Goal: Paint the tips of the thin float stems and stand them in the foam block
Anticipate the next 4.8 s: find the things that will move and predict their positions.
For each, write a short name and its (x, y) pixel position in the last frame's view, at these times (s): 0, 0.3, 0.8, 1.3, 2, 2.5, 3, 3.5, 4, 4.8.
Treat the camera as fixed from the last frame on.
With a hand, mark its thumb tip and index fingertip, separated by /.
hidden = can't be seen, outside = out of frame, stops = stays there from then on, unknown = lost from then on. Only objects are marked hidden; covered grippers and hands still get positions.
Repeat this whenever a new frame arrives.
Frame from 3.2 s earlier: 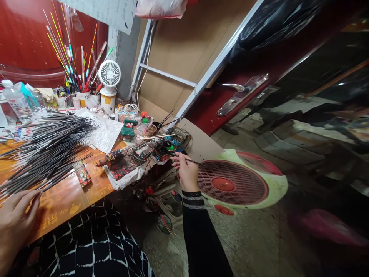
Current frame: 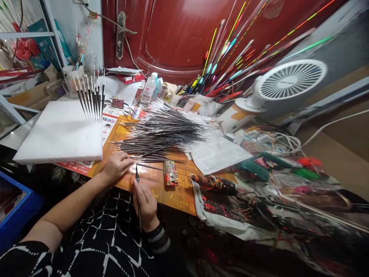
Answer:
thin dark paintbrush: (139, 198) (139, 198) (138, 197) (138, 197) (138, 197) (143, 200) (170, 205) (168, 202) stops
right hand: (136, 191)/(135, 182) (136, 191)/(135, 182) (136, 190)/(135, 181) (135, 190)/(136, 181) (135, 190)/(135, 182) (141, 193)/(140, 185) (166, 196)/(169, 189) (164, 194)/(167, 186) stops

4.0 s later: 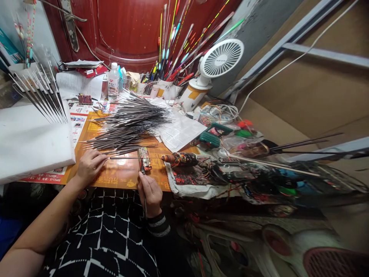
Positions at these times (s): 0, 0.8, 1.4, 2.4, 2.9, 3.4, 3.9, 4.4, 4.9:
thin dark paintbrush: (143, 189) (142, 190) (143, 189) (141, 181) (142, 185) (144, 189) (146, 193) (150, 194) (153, 173)
thin black float stem: (120, 158) (120, 158) (119, 158) (60, 120) (51, 103) (54, 105) hidden hidden hidden
left hand: (106, 159)/(108, 158) (105, 159)/(107, 158) (105, 159)/(107, 158) (38, 106)/(46, 108) (49, 83)/(51, 92) (55, 92)/(59, 99) (101, 157)/(101, 158) (107, 156)/(109, 155) (107, 158)/(110, 155)
right hand: (140, 182)/(141, 173) (140, 182)/(139, 175) (140, 182)/(139, 174) (140, 189)/(140, 184) unknown

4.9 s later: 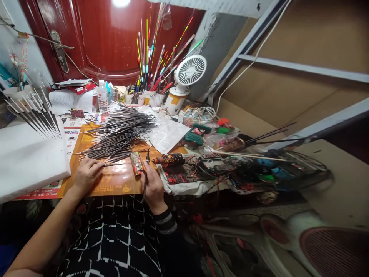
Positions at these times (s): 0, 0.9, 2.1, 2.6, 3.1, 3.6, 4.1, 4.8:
thin dark paintbrush: (145, 177) (146, 176) (112, 201) (112, 201) (111, 201) (111, 201) (135, 199) (138, 193)
right hand: (142, 174)/(145, 162) (144, 174)/(148, 162) (110, 197)/(105, 189) (110, 197)/(105, 188) (110, 197)/(105, 188) (110, 197)/(105, 188) (130, 194)/(126, 187) (135, 188)/(133, 181)

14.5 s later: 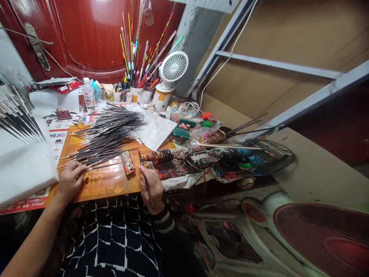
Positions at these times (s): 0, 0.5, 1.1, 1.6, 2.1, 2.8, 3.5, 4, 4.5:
thin dark paintbrush: (146, 181) (137, 172) (107, 205) (104, 205) (104, 205) (103, 205) (133, 197) (131, 195) (130, 193)
right hand: (142, 177)/(141, 167) (133, 173)/(136, 160) (105, 200)/(98, 194) (103, 200)/(96, 194) (103, 200)/(96, 193) (102, 200)/(96, 193) (130, 191)/(127, 185) (127, 189)/(125, 183) (128, 188)/(126, 181)

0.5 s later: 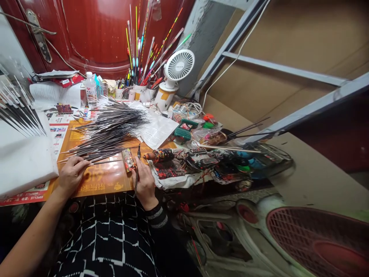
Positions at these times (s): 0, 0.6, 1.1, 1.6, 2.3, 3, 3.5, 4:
thin dark paintbrush: (137, 169) (106, 201) (103, 201) (103, 201) (103, 201) (132, 193) (130, 192) (130, 190)
right hand: (134, 171)/(137, 157) (104, 196)/(98, 190) (102, 196)/(96, 189) (102, 195)/(96, 188) (101, 196)/(96, 188) (130, 188)/(127, 182) (127, 186)/(125, 179) (127, 185)/(126, 178)

